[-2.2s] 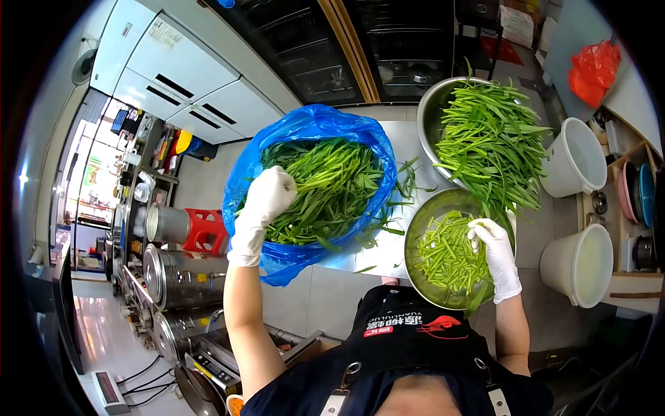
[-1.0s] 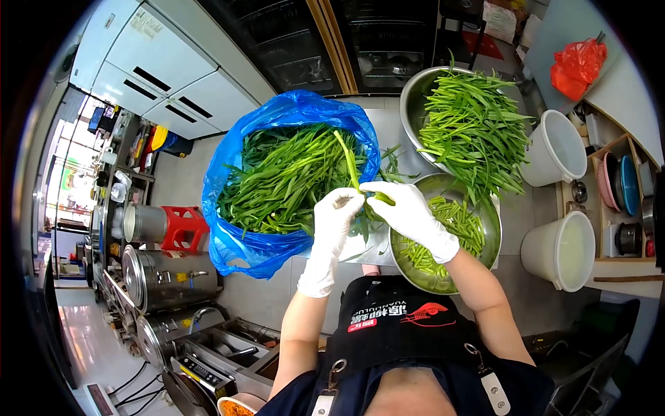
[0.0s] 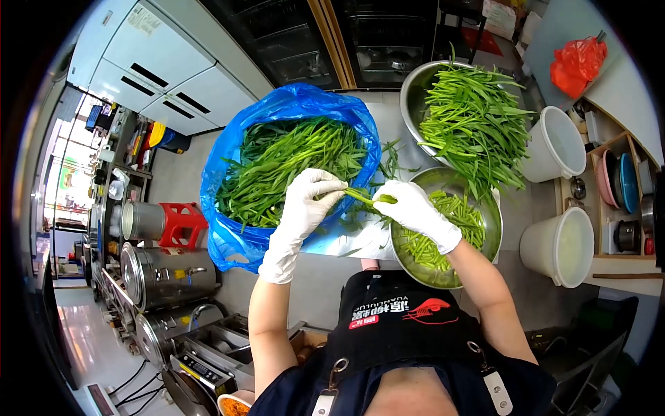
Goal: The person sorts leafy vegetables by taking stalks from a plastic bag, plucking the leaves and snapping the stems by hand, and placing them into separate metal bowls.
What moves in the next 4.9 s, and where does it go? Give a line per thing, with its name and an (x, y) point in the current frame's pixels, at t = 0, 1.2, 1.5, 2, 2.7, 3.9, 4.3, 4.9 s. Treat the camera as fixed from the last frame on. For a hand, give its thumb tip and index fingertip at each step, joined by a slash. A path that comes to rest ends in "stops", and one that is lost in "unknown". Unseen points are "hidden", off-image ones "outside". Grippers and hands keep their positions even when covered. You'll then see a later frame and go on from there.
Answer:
bunch of leafy green tops: (388, 200) (410, 209) (413, 214) (417, 212) (419, 233) (409, 173) (410, 238) (489, 217)
leafy green stalk: (366, 200) (393, 204) (395, 212) (396, 211) (388, 222) (373, 194) (403, 208) hidden
left hand: (340, 193)/(343, 185) (365, 200)/(374, 181) (373, 208)/(373, 201) (340, 217)/(350, 203) (349, 202)/(355, 194) (361, 203)/(360, 201) (391, 212)/(392, 214) (318, 161)/(323, 157)
right hand: (377, 206)/(379, 201) (406, 213)/(407, 209) (406, 220)/(408, 214) (409, 221)/(409, 216) (400, 224)/(398, 229) (371, 208)/(365, 195) (400, 209)/(399, 203) (508, 188)/(500, 185)

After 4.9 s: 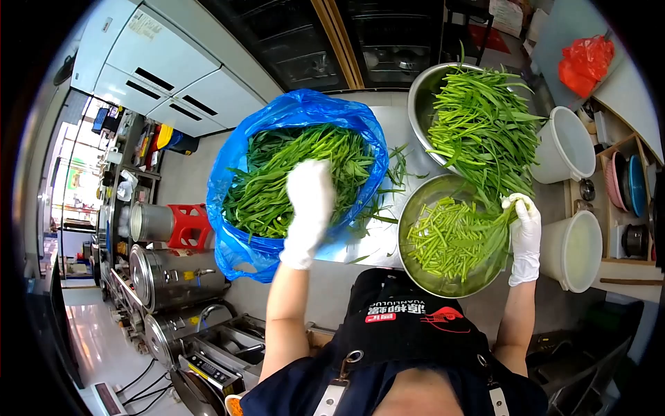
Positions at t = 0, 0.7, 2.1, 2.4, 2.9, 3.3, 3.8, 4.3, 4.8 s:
bunch of leafy green tops: (497, 229) (435, 238) (367, 228) (366, 231) (399, 199) (423, 178) (394, 159) (373, 209) (365, 213)
pair of leafy green stalks: hidden (289, 180) (328, 191) (332, 189) (361, 154) (342, 172) (318, 170) (302, 181) (300, 178)
left hand: (324, 172)/(328, 167) (279, 187)/(279, 184) (303, 187)/(303, 186) (305, 193)/(310, 194) (339, 213)/(336, 215) (309, 179)/(309, 162) (271, 196)/(269, 191) (267, 193)/(264, 183) (262, 196)/(260, 191)
right hand: (517, 199)/(509, 196) (419, 191)/(413, 196) (336, 205)/(345, 200) (337, 202)/(348, 198) (367, 169)/(378, 167) (351, 182)/(358, 177) (329, 154)/(333, 146) (313, 183)/(318, 180) (315, 189)/(319, 189)

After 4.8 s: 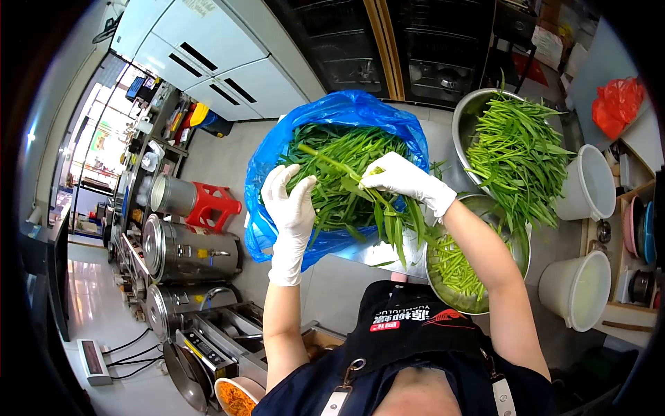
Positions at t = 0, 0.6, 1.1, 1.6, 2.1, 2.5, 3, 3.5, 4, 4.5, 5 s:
bunch of leafy green tops: (407, 216) (432, 199) (432, 205) (437, 206) (437, 187) (446, 196) (443, 201) (487, 228) (537, 277) (524, 293) (493, 274)
pair of leafy green stalks: (351, 174) (389, 147) (377, 156) (362, 170) (348, 186) (373, 192) (391, 218) (439, 249) hidden hidden hidden
slender leafy green stalk: hidden hidden hidden hidden hidden hidden hidden (462, 196) (462, 196) (452, 189) (432, 198)
left hand: (313, 183)/(313, 177) (373, 211)/(372, 202) (330, 170)/(327, 135) (289, 186)/(292, 175) (297, 198)/(300, 186) (334, 207)/(332, 201) (375, 229)/(378, 224) (432, 251)/(430, 263) (465, 244)/(466, 234) (442, 198)/(438, 198) (423, 209)/(427, 211)
right hand: (364, 185)/(367, 187) (400, 159)/(401, 161) (392, 167)/(395, 165) (398, 163)/(399, 162) (365, 188)/(361, 180) (390, 195)/(390, 192) (386, 234)/(391, 228) (444, 257)/(443, 244) (555, 255)/(551, 250) (546, 264)/(538, 264) (488, 232)/(483, 231)

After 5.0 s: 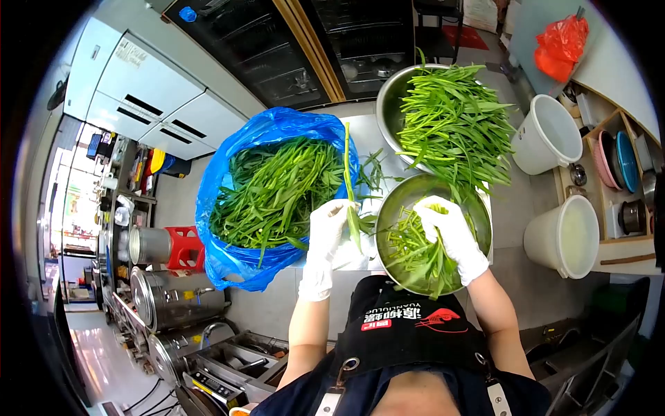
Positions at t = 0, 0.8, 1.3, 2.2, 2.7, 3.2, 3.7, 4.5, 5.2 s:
bunch of leafy green tops: (439, 252) (398, 238) (419, 229) (439, 228) (482, 212) (458, 227) (429, 231) (352, 225) (362, 199)
slender leafy green stalk: (350, 192) (356, 193) (363, 209) (382, 208) hidden hidden hidden hidden hidden
leafy green stalk: hidden hidden hidden hidden hidden (284, 175) (290, 184) (330, 177) (302, 177)
left hand: (350, 205)/(356, 206) (339, 212)/(339, 203) (328, 203)/(336, 197) (375, 214)/(380, 216) (396, 227)/(392, 206) (272, 183)/(270, 180) (274, 199)/(269, 192) (298, 248)/(274, 213) (263, 176)/(270, 159)
right hand: (420, 210)/(416, 211) (362, 199)/(362, 206) (383, 196)/(382, 194) (386, 208)/(383, 204) (489, 164)/(480, 165) (475, 174)/(466, 177) (423, 180)/(416, 188) (328, 178)/(331, 182) (311, 180)/(312, 175)

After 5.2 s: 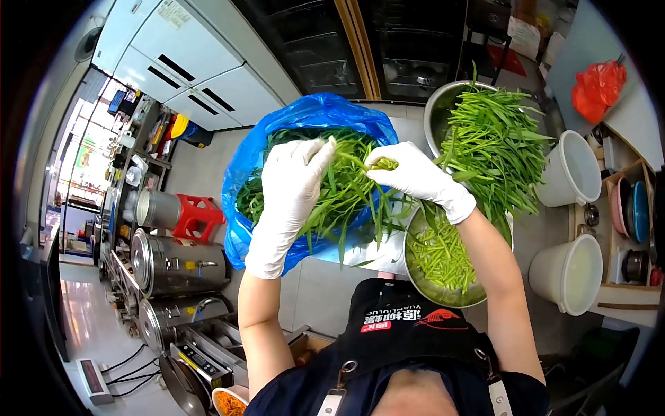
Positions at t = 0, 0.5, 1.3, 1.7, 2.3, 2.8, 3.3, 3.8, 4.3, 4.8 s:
bunch of leafy green tops: (416, 203) (418, 215) (430, 188) (439, 199) (508, 230) (443, 239) (407, 241) (422, 253) (445, 258) (451, 257)
leafy green stalk: (362, 168) (359, 178) (359, 187) (372, 195) hidden hidden hidden hidden hidden hidden
leafy green stalk: hidden hidden hidden hidden hidden (320, 169) (383, 186) (372, 208) (399, 209) (403, 202)
left hand: (321, 159)/(334, 144) (308, 172)/(309, 166) (335, 196)/(336, 197) (362, 210)/(366, 217) (351, 172)/(346, 166) (320, 182)/(315, 179) (384, 214)/(378, 208) (328, 181)/(349, 159) (353, 181)/(364, 152) (364, 192)/(367, 176)
right hand: (369, 174)/(368, 169) (374, 180)/(373, 178) (366, 169)/(367, 167) (370, 214)/(369, 210) (525, 194)/(520, 192) (432, 189)/(424, 191) (388, 197)/(381, 195) (395, 227)/(390, 225) (421, 233)/(413, 234) (428, 229)/(422, 235)

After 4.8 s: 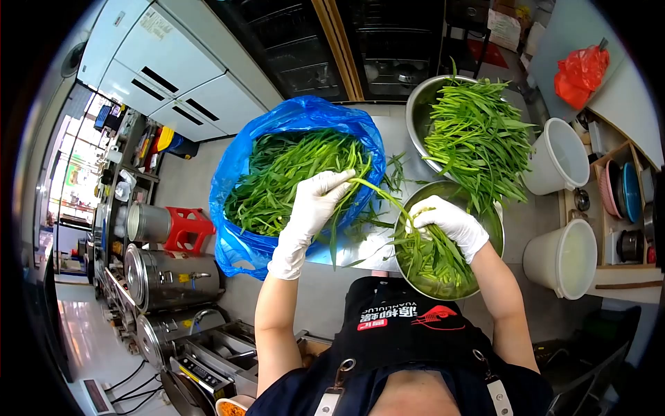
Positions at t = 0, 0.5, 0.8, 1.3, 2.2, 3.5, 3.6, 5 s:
bunch of leafy green tops: (441, 250) (444, 251) (443, 235) (439, 201) (478, 237) (396, 242) (405, 238) (424, 244)
leafy green stalk: (389, 198) (396, 209) (393, 210) (380, 212) hidden hidden hidden hidden
pair of leafy green stalks: hidden hidden hidden hidden (336, 192) (358, 179) (361, 184) (378, 190)
left hand: (349, 190)/(352, 175) (363, 201)/(371, 186) (361, 210)/(361, 206) (374, 217)/(377, 225) (325, 200)/(321, 202) (346, 220)/(341, 207) (309, 203)/(300, 189) (354, 199)/(353, 197)
right hand: (415, 223)/(410, 230) (419, 226)/(414, 233) (434, 191)/(429, 196) (387, 224)/(387, 218) (489, 194)/(482, 195) (358, 204)/(365, 212) (365, 204)/(377, 212) (388, 208)/(395, 207)

